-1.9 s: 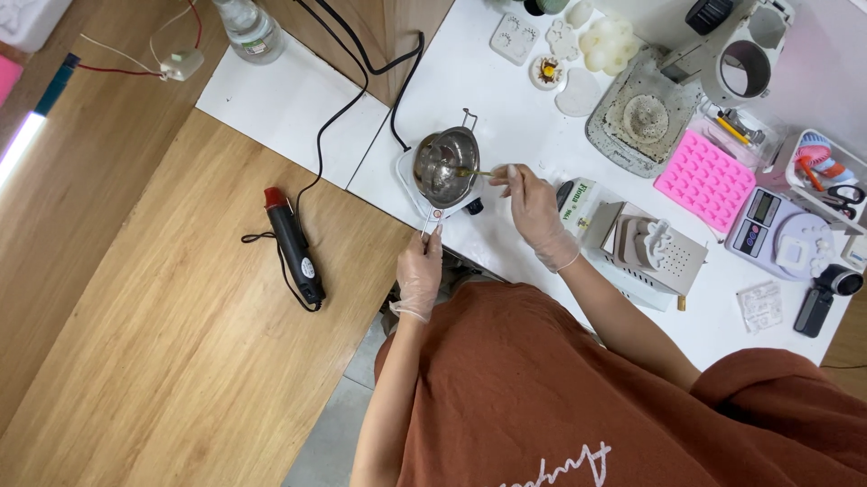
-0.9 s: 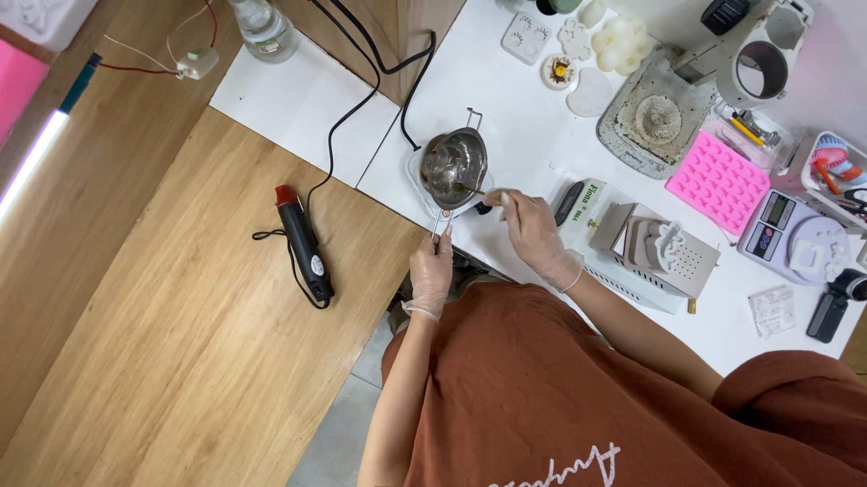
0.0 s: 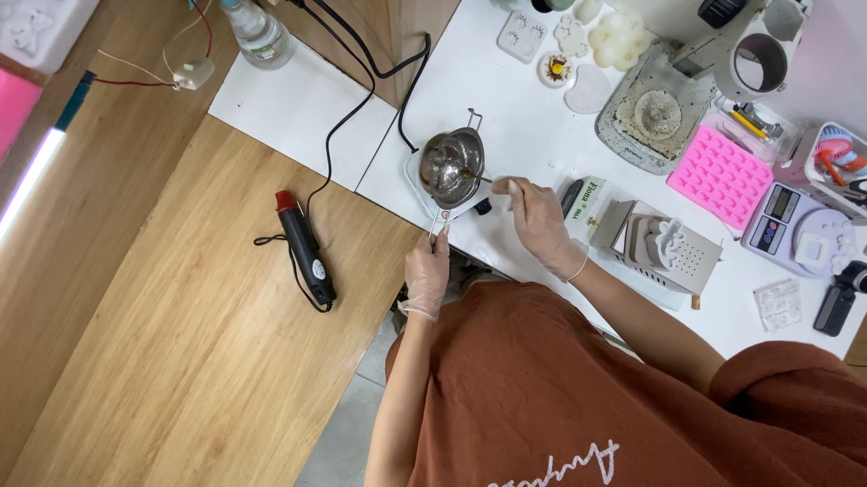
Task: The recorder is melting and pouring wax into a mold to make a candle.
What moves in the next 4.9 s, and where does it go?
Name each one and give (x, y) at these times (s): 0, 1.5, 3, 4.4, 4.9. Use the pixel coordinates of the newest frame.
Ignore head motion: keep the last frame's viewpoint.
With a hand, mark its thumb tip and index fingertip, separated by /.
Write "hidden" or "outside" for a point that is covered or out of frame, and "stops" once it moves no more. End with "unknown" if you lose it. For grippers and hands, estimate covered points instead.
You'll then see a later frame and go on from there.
steel melting pot with wire handle: (451, 169) (455, 170) (476, 193) stops
thin gold stirring spoon: (481, 179) (475, 155) (485, 175) stops
black heat gun with red nozzle: (305, 250) (305, 250) (283, 287) (462, 299) (379, 234)
left hand: (444, 232)/(439, 250) (438, 230)/(438, 233) (329, 295)/(303, 285) (358, 294)/(377, 245) (282, 230)/(311, 213)
right hand: (510, 183)/(497, 185) (497, 140)/(482, 153) (519, 141)/(523, 134) (533, 288)/(488, 255) (542, 179)/(543, 175)

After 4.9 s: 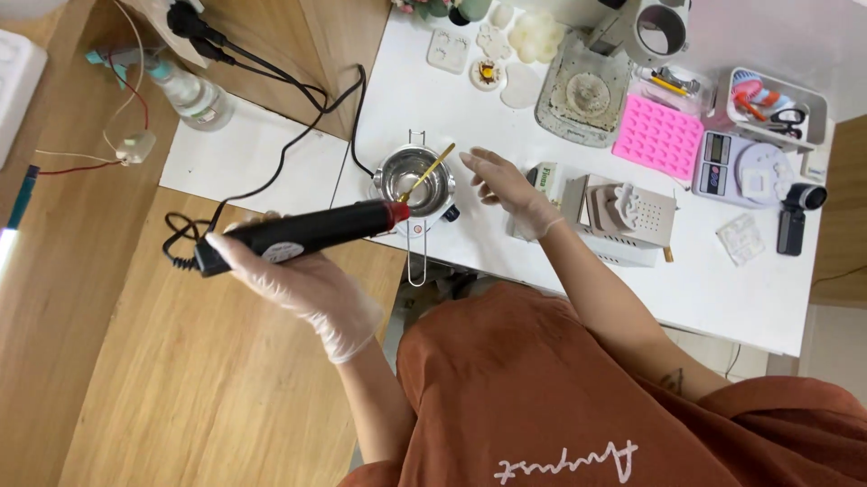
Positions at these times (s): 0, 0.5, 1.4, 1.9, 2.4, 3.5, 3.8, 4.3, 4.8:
thin gold stirring spoon: (428, 172) (431, 170) (432, 216) (435, 223) stops
black heat gun with red nozzle: (305, 234) (318, 196) (353, 181) (357, 175) stops
left hand: (212, 247)/(241, 228) (278, 188)/(278, 187) (326, 179)/(329, 187) (334, 174)/(332, 179) (335, 172)/(334, 176) (336, 171)/(337, 173) (336, 169)/(335, 174) (337, 165)/(336, 173) (342, 164)/(340, 172)
right hand: (461, 157)/(469, 154) (437, 142)/(437, 142) (446, 208)/(443, 196) (448, 207)/(446, 196) (456, 202)/(453, 192) (462, 201)/(458, 193) stops

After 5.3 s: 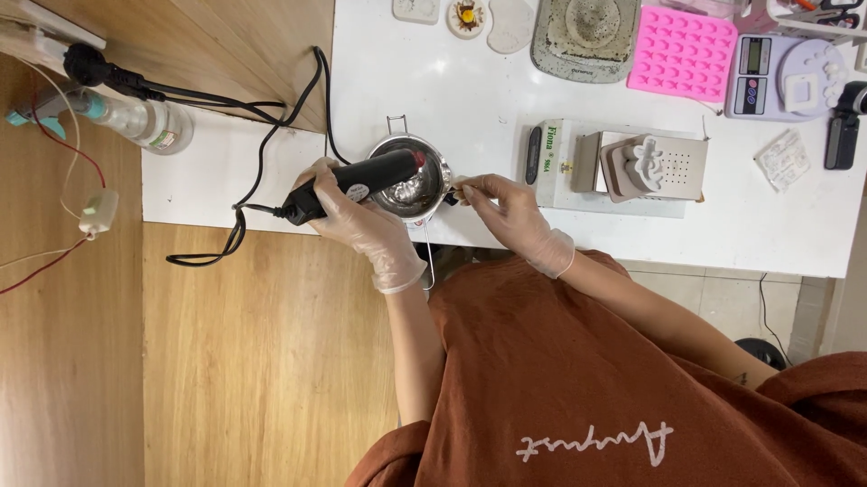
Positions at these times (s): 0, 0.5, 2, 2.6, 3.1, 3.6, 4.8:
thin gold stirring spoon: (442, 189) (450, 195) (457, 201) (457, 200) (454, 205) (458, 206) (436, 148)
black heat gun with red nozzle: (352, 184) (361, 196) (361, 184) (353, 174) (353, 176) (357, 179) (358, 204)
left hand: (320, 171)/(324, 168) (322, 192)/(334, 183) (326, 165)/(330, 167) (323, 154)/(325, 156) (325, 152)/(325, 154) (331, 149)/(332, 152) (339, 178)/(338, 178)
right hand: (467, 191)/(460, 183) (471, 200)/(465, 190) (483, 203)/(475, 195) (484, 202)/(475, 193) (486, 203)/(475, 193) (489, 203)/(481, 196) (475, 122)/(463, 127)

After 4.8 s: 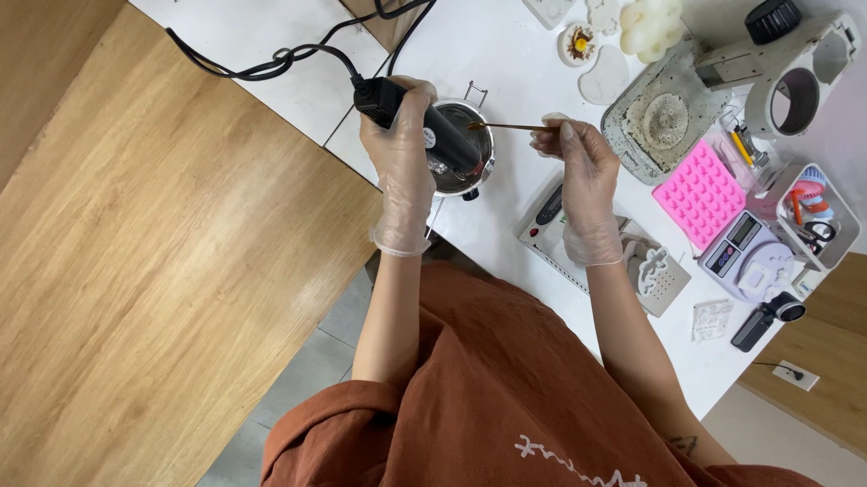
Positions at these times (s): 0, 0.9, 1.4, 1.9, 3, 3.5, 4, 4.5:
thin gold stirring spoon: (512, 126) (510, 128) (508, 130) (508, 130) (511, 132) (510, 144) (510, 148) (505, 150)
black heat gun with red nozzle: (424, 130) (425, 130) (422, 132) (423, 129) (394, 164) (487, 195) (489, 190) (470, 188)
left hand: (426, 92)/(421, 92) (428, 100)/(425, 96) (420, 100)/(421, 98) (424, 98)/(419, 93) (399, 152)/(417, 156) (520, 228)/(522, 225) (520, 219)/(519, 231) (502, 218)/(494, 229)
right hand: (567, 124)/(546, 122) (562, 128)/(543, 125) (560, 130)/(541, 127) (560, 131)/(542, 128) (558, 141)/(540, 133) (547, 154)/(530, 145) (546, 158)/(528, 150) (543, 160)/(527, 151)

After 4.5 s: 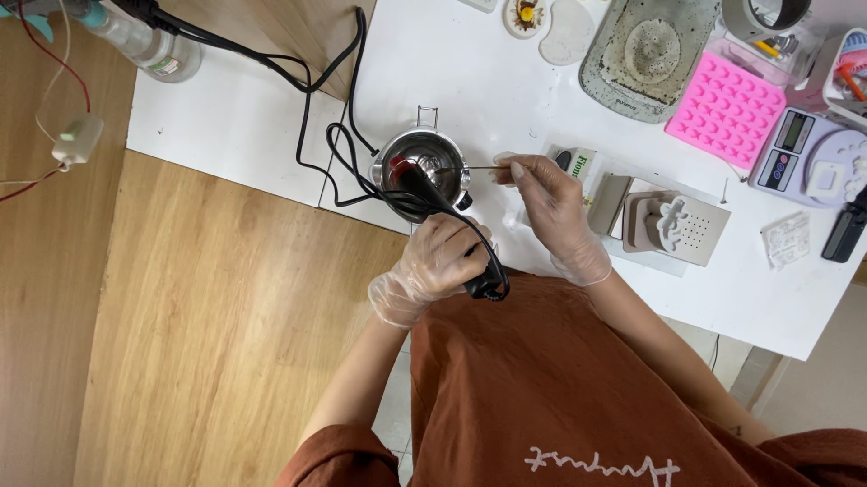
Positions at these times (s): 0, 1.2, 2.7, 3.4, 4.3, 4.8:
black heat gun with red nozzle: (443, 222) (438, 216) (427, 203) (428, 198) (439, 201) (449, 202)
left hand: (484, 240)/(476, 256) (472, 245)/(470, 242) (475, 232)/(460, 222) (460, 209)/(449, 204) (478, 221)/(468, 213) (495, 222)/(482, 216)
right hand: (515, 168)/(500, 160) (502, 178)/(490, 172) (502, 178)/(488, 173) (496, 184)/(486, 177) stops

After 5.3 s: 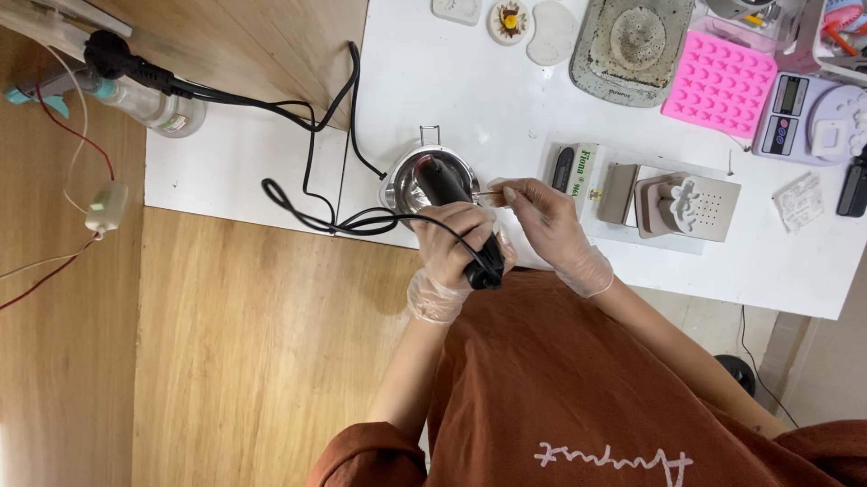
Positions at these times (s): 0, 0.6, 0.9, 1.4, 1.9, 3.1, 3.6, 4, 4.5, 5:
thin gold stirring spoon: (485, 192) (484, 194) (480, 194) (483, 196) (478, 196) (471, 202) (469, 204) (468, 203) (455, 204) (428, 202)
black heat gun with red nozzle: (458, 218) (465, 219) (458, 218) (467, 221) (437, 216) (408, 204) (404, 202) (401, 204) (380, 239) (410, 236)
left hand: (498, 228)/(486, 225) (507, 232)/(495, 228) (501, 230)/(491, 228) (505, 230)/(496, 225) (454, 207)/(415, 218) (420, 186)/(396, 195) (411, 184)/(389, 193) (409, 182)/(387, 189) (386, 219)/(362, 230) (419, 215)/(395, 221)
right hand: (508, 193)/(497, 187) (510, 193)/(499, 188) (510, 194)/(498, 187) (507, 198)/(497, 190) (509, 197)/(499, 190) (505, 203)/(494, 195) (505, 203)/(493, 195) (506, 202)/(493, 195) (490, 203)/(479, 207) (465, 255)/(446, 247)

